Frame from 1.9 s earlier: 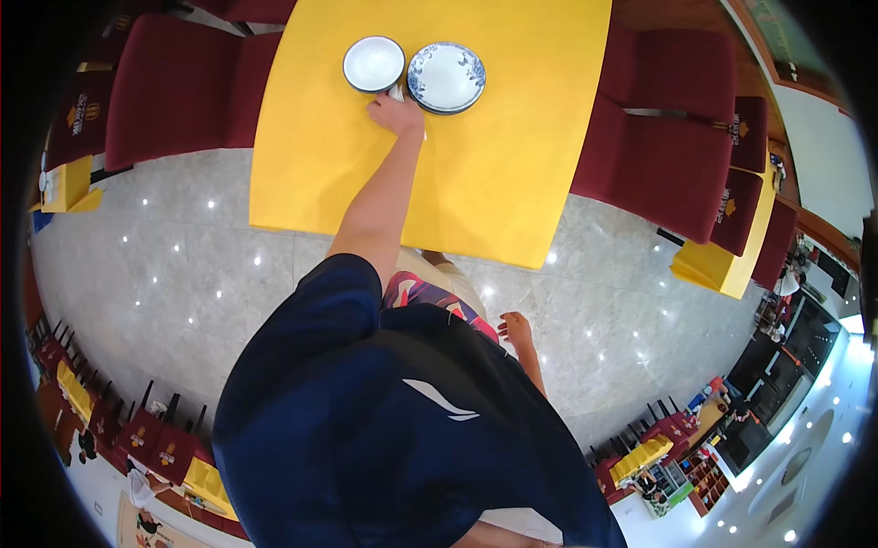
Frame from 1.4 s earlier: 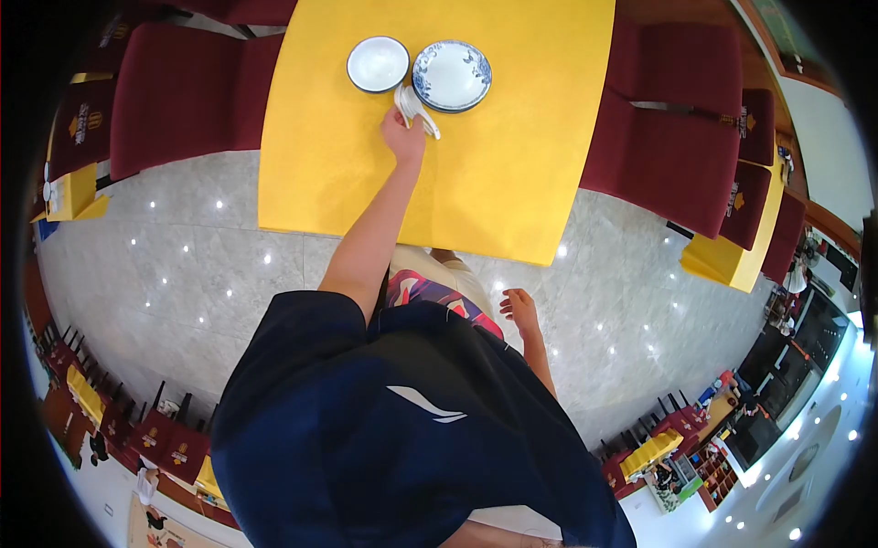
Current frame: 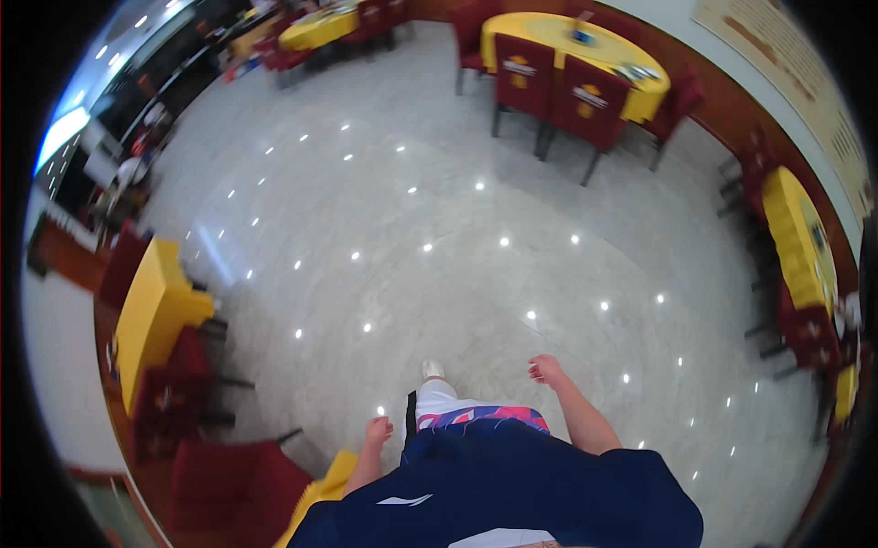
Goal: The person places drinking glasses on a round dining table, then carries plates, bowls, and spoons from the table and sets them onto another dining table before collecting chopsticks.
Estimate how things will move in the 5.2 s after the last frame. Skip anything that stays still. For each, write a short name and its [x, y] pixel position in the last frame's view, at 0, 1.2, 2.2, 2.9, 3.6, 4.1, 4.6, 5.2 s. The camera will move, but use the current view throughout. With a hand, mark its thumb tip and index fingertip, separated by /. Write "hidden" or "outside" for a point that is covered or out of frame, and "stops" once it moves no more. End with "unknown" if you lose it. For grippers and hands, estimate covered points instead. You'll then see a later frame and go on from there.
left hand: [386, 415]/[388, 416] [523, 214]/[522, 218] [621, 141]/[621, 145] [641, 98]/[641, 101] [626, 84]/[620, 85] [627, 84]/[622, 84] [623, 84]/[621, 85] [628, 77]/[624, 80]
right hand: [531, 360]/[529, 361] [600, 325]/[599, 325] [670, 214]/[665, 216] [688, 162]/[685, 164] [700, 126]/[697, 129] [688, 121]/[687, 125] [680, 111]/[678, 114] [678, 104]/[677, 107]

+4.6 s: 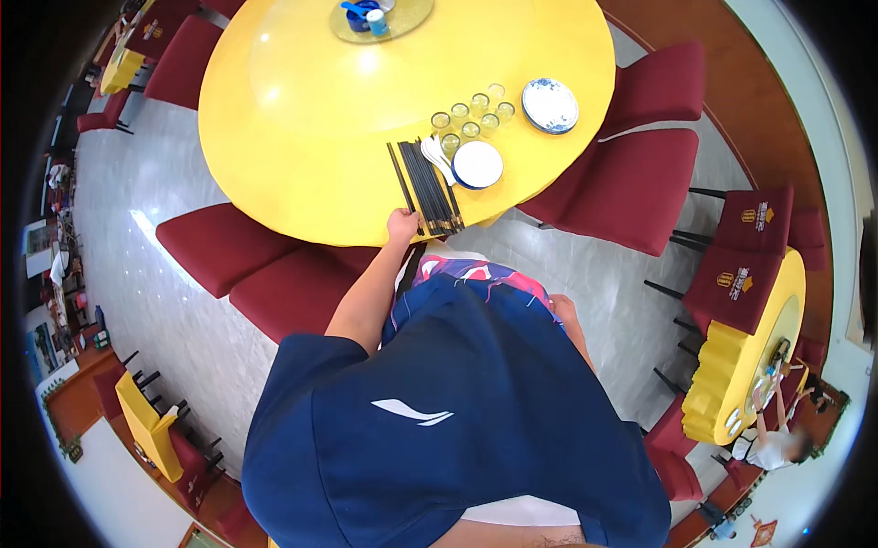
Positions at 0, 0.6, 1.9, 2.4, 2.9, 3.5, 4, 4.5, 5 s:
bunch of black chopsticks: [402, 181] [404, 180] [392, 177] [385, 184] [428, 165] [426, 204] [359, 252] [379, 284] [341, 317]
left hand: [418, 215]/[413, 217] [425, 205]/[416, 212] [396, 205]/[386, 210] [395, 201]/[395, 209] [436, 193]/[426, 216] [447, 216]/[429, 231] [378, 243]/[372, 267] [395, 286]/[393, 308] [355, 310]/[354, 331]
right hand: [552, 295]/[547, 296] [555, 280]/[550, 280] [546, 286]/[540, 289] [544, 288]/[539, 288] [524, 188]/[516, 184] [409, 117]/[419, 148] [413, 198]/[420, 198] [435, 229]/[435, 245] [435, 225]/[433, 238]

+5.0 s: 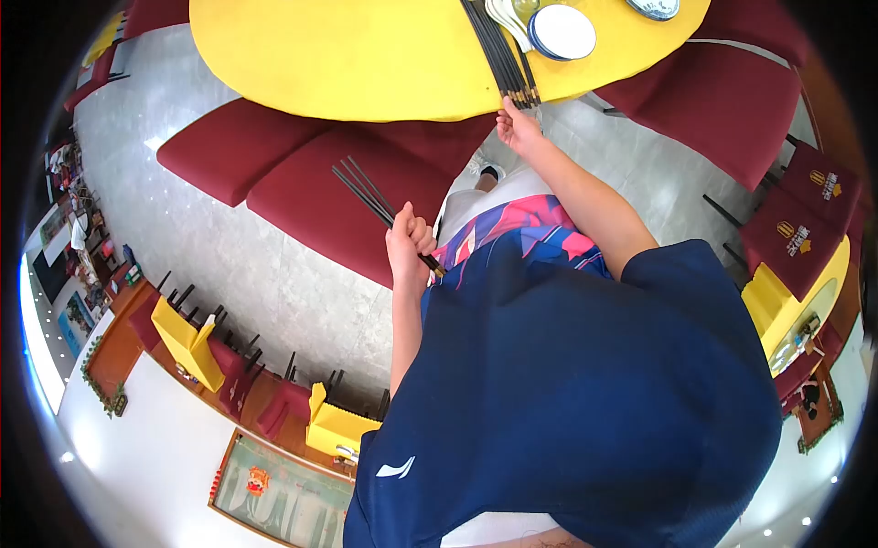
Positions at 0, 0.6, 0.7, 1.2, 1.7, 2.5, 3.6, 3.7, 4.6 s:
bunch of black chopsticks: [390, 218] [366, 241] [368, 237] [380, 219] [382, 225] [385, 213] [390, 221] [386, 230] hidden
left hand: [407, 205]/[407, 232] [378, 227]/[379, 254] [382, 223]/[381, 250] [398, 210]/[394, 238] [399, 215]/[394, 243] [402, 201]/[397, 229] [401, 207]/[402, 225] [396, 216]/[398, 235] unknown
right hand: [505, 97]/[501, 112] [507, 94]/[505, 103] [507, 93]/[505, 104] [506, 97]/[502, 110] [496, 105]/[491, 117] [480, 109]/[487, 128] [518, 107]/[507, 123] [513, 101]/[504, 116] [512, 101]/[506, 111]

